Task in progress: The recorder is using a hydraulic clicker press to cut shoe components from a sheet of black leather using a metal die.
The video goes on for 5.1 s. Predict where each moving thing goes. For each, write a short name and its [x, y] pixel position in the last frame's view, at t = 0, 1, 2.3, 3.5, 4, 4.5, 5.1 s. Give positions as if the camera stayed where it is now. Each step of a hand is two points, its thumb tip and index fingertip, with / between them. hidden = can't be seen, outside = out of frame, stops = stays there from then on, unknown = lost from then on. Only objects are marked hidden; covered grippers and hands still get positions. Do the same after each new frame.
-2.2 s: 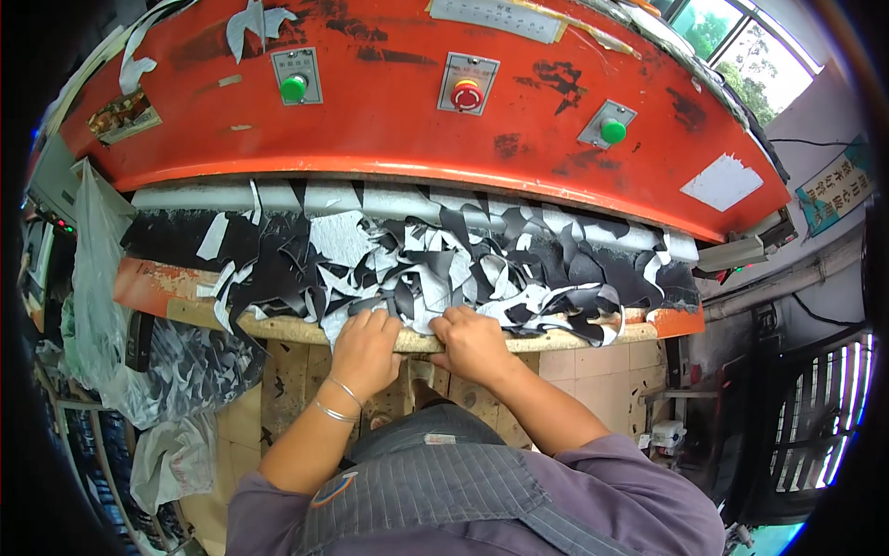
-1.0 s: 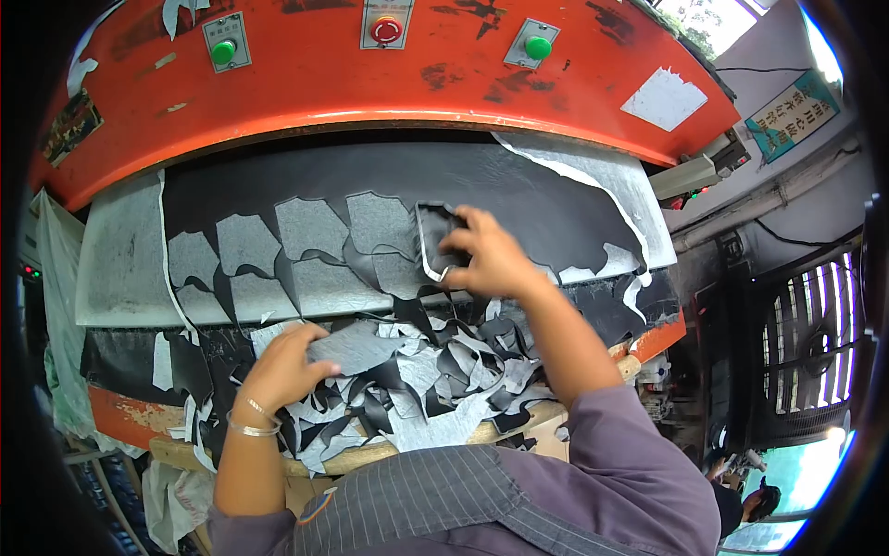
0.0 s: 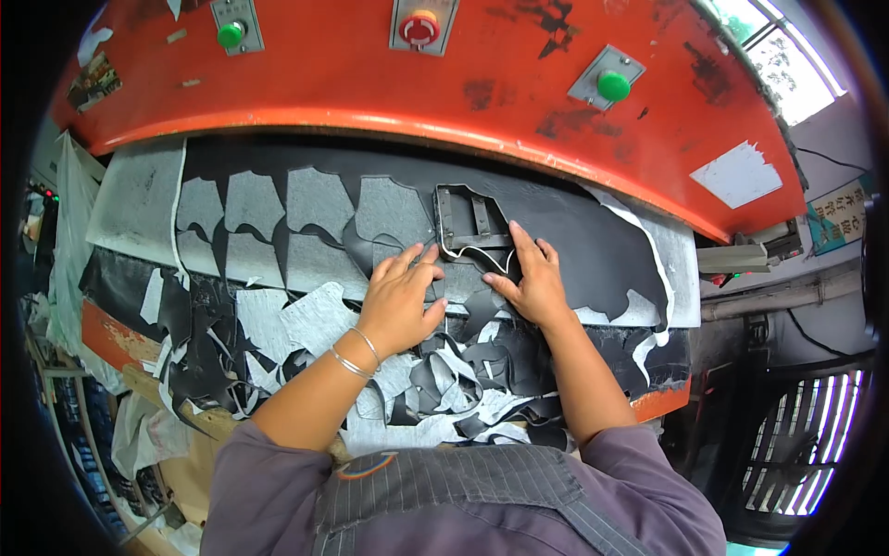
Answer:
metal cutting die: [472, 227] hidden [540, 221] [558, 233] [558, 233] [558, 233] [560, 248]
sliding press table with wooden handle: [389, 331] [393, 310] [419, 317] [419, 317] [404, 301] [441, 304] [473, 324]
cut leather piece, pale backing: hidden hidden [457, 313] [477, 295] stops
left hand: [441, 303]/[437, 276] [387, 449]/[382, 421] [411, 313]/[390, 265] [178, 100]/[193, 100] [436, 448]/[429, 415] [448, 443]/[449, 412] [553, 296]/[522, 221]
right hand: [488, 281]/[514, 225] [448, 442]/[455, 418] [535, 258]/[539, 231] [606, 217]/[657, 165] [496, 451]/[509, 403] [510, 437]/[515, 408] [551, 306]/[542, 265]

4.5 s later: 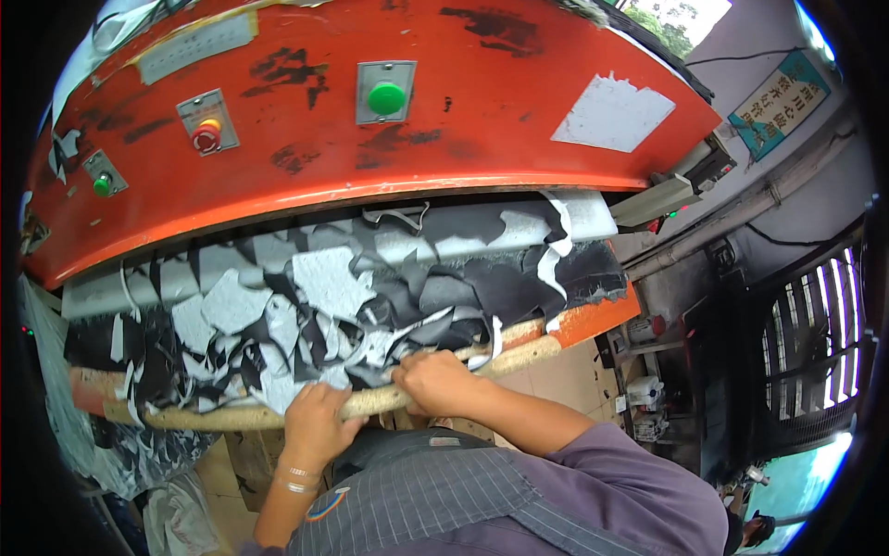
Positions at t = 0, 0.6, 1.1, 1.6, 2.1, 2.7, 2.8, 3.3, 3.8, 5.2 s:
metal cutting die: [397, 215] [396, 239] [461, 226] [462, 228] [465, 231] hidden hidden hidden [451, 228] [502, 207]
sliding press table with wooden handle: [354, 313] [385, 322] [385, 322] [385, 322] [385, 322] [385, 322] [385, 322] [360, 306] [393, 311] [393, 311]
black cut leather piece: hidden [389, 243] [422, 291] [406, 294] stops
left hand: [358, 419]/[348, 393] [405, 280]/[371, 228] [412, 294]/[396, 265] [429, 265]/[428, 248] [432, 268]/[430, 245] [112, 251]/[87, 254] [117, 262]/[96, 249] [419, 380]/[410, 373] [429, 325]/[422, 319] [484, 258]/[465, 213]
right hand: [415, 406]/[408, 380] [403, 288]/[395, 257] [472, 256]/[463, 218] [492, 271]/[491, 217] [489, 269]/[494, 219] [391, 166]/[426, 144] [400, 187]/[438, 169] [464, 382]/[463, 353] [452, 283]/[453, 237] [520, 242]/[536, 201]

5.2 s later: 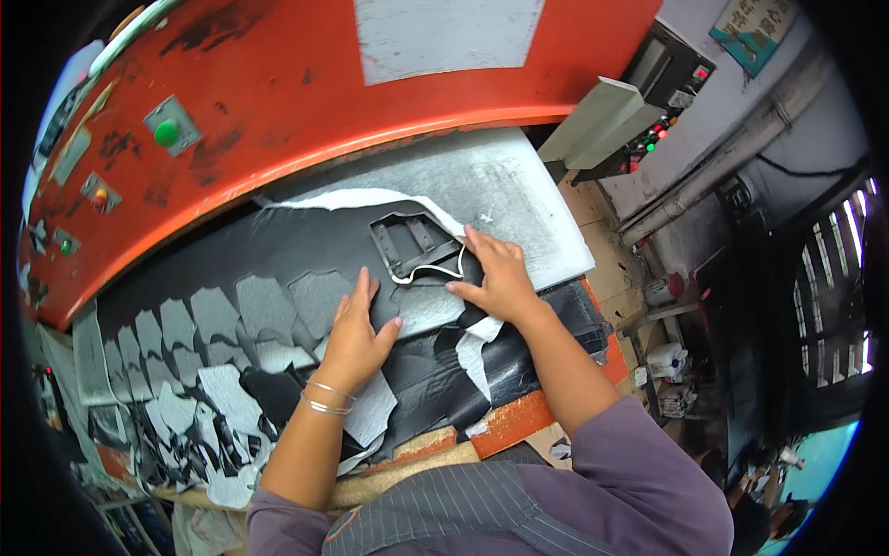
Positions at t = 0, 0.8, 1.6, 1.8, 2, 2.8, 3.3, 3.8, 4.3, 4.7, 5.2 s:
metal cutting die: [417, 247] [430, 254] hidden hidden hidden [501, 188] [474, 233] [461, 247] [385, 316] [481, 249] [465, 221]
sliding press table with wooden handle: [354, 375] [354, 375] [354, 375] [354, 375] [302, 355] [332, 377] stops
black leather sheet: [299, 285] [299, 285] [299, 285] [299, 285] [299, 285] [299, 285] [299, 285] [299, 285] [299, 285] [299, 285] [271, 288]
black cut leather piece: hidden hidden hidden hidden hidden hidden hidden hidden [350, 339] [376, 376] [359, 385]
left hand: [394, 324]/[361, 270] [397, 304]/[386, 256] [99, 327]/[87, 332] [79, 330]/[69, 327] [200, 399]/[207, 400] [420, 435]/[403, 430] [438, 355]/[422, 311] [430, 330]/[411, 291] [372, 350]/[364, 318] [355, 376]/[363, 367] [426, 246]/[390, 210]
right hand: [453, 289]/[471, 226] [467, 293]/[477, 241] [210, 320]/[217, 255] [166, 274]/[185, 237] [356, 444]/[370, 404] [541, 249]/[529, 207] [509, 241]/[505, 230] [480, 292]/[467, 251] [385, 345]/[379, 337] [468, 259]/[467, 271] [451, 229]/[455, 237]

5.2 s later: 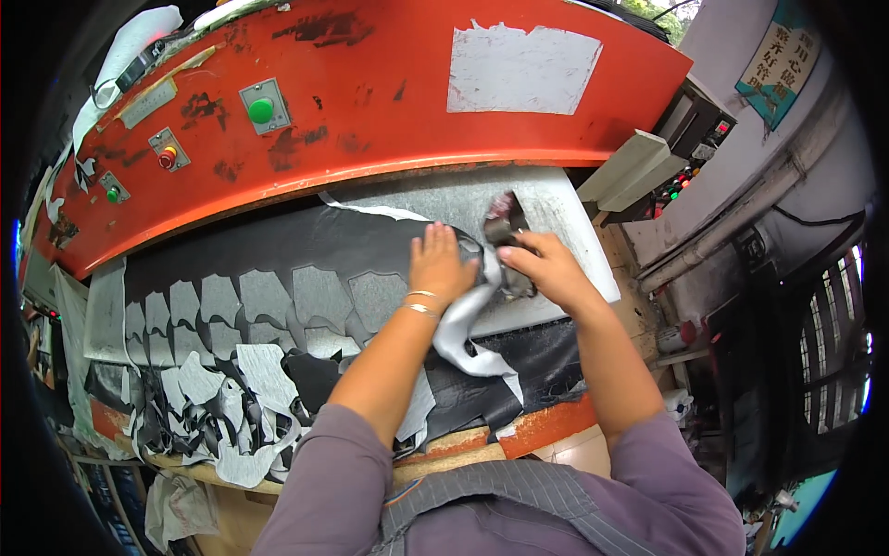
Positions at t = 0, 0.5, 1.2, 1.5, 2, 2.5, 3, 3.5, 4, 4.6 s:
metal cutting die: [510, 246] [419, 237] [412, 247] [408, 251] [430, 256] [430, 256] [430, 256] [430, 256] [482, 269] [378, 247]
sliding press table with wooden handle: [361, 368] [361, 368] [361, 368] [361, 368] [361, 368] [361, 368] [345, 367] [339, 375] [351, 382] [351, 382]
black cut leather piece: [394, 378] [379, 387] stops
cut leather piece, pale backing: hidden hidden hidden hidden hidden hidden hidden hidden [444, 284] [349, 349]
left hand: [472, 263]/[445, 226] [394, 295]/[391, 277] [383, 282]/[375, 244] [380, 285]/[372, 249] [360, 286]/[339, 248] [118, 277]/[107, 265] [364, 467]/[359, 462] [362, 482]/[354, 472] [452, 298]/[423, 253] [335, 365]/[308, 338]
right hand: [503, 248]/[504, 256] [415, 269]/[433, 222] [426, 294]/[455, 251] [422, 294]/[451, 255] [440, 301]/[474, 260] [263, 215]/[300, 188] [422, 480]/[421, 454] [415, 414]/[422, 371] [473, 289]/[458, 269] [366, 245]/[403, 239]

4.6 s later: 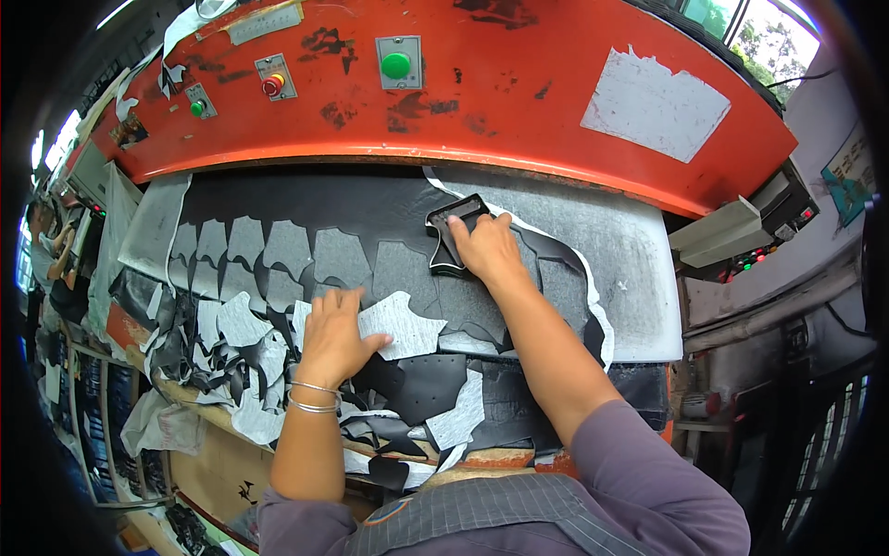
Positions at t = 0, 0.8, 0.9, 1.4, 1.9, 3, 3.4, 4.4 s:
metal cutting die: [457, 232] [446, 223] [446, 225] [450, 223] [434, 237] [434, 237] [432, 230] [494, 433]
sliding press table with wooden handle: [382, 361] [382, 361] [382, 361] [382, 361] [382, 361] [378, 333] [371, 342] [371, 342]
left hand: [386, 341]/[363, 305] [394, 244]/[383, 206] [393, 245]/[383, 206] [398, 246]/[389, 209] [173, 178]/[150, 177] [355, 330]/[347, 324] [382, 369]/[385, 316] [481, 444]/[473, 421]
right hand: [450, 228]/[486, 232] [478, 251]/[494, 205] [475, 252]/[487, 209] [482, 253]/[492, 213] [352, 168]/[398, 134] [449, 472]/[466, 442] [440, 264]/[437, 212] [488, 461]/[492, 417]

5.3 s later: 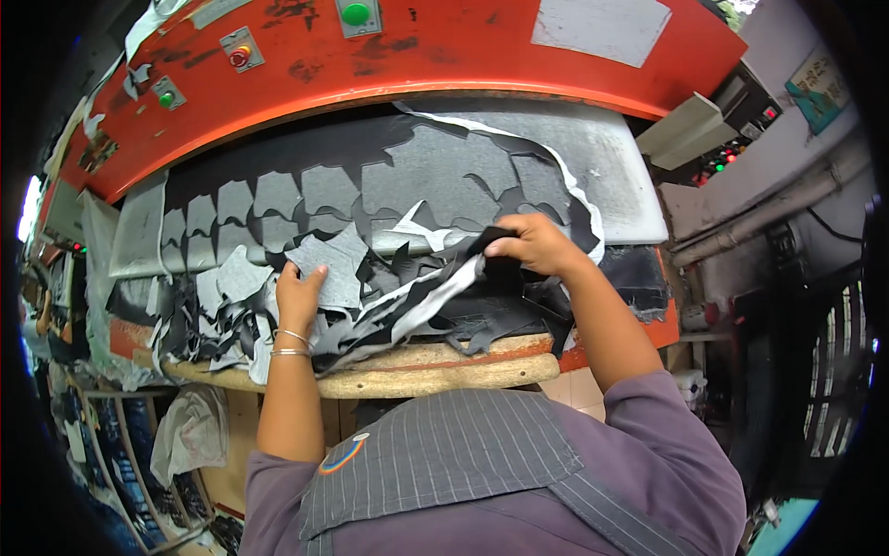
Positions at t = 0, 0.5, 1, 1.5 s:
cut leather piece, pale backing: [242, 275] [242, 275] [206, 289] [189, 289]
cut leather piece, pale backing: [328, 278] [294, 323] [204, 296] [186, 290]
cut leather piece, pale backing: [331, 264] [314, 317] [226, 285] [194, 287]
black cut leather piece: [500, 257] [435, 251] [257, 294] [251, 300]
bunch of leather scrap strips: [410, 306] [474, 325] stops
left hand: [323, 268]/[314, 259] [310, 321]/[306, 300] [221, 288]/[211, 276] [194, 295]/[179, 291]
right hand: [489, 250]/[489, 246] [445, 237]/[445, 224] [251, 279]/[256, 273] [239, 291]/[257, 278]

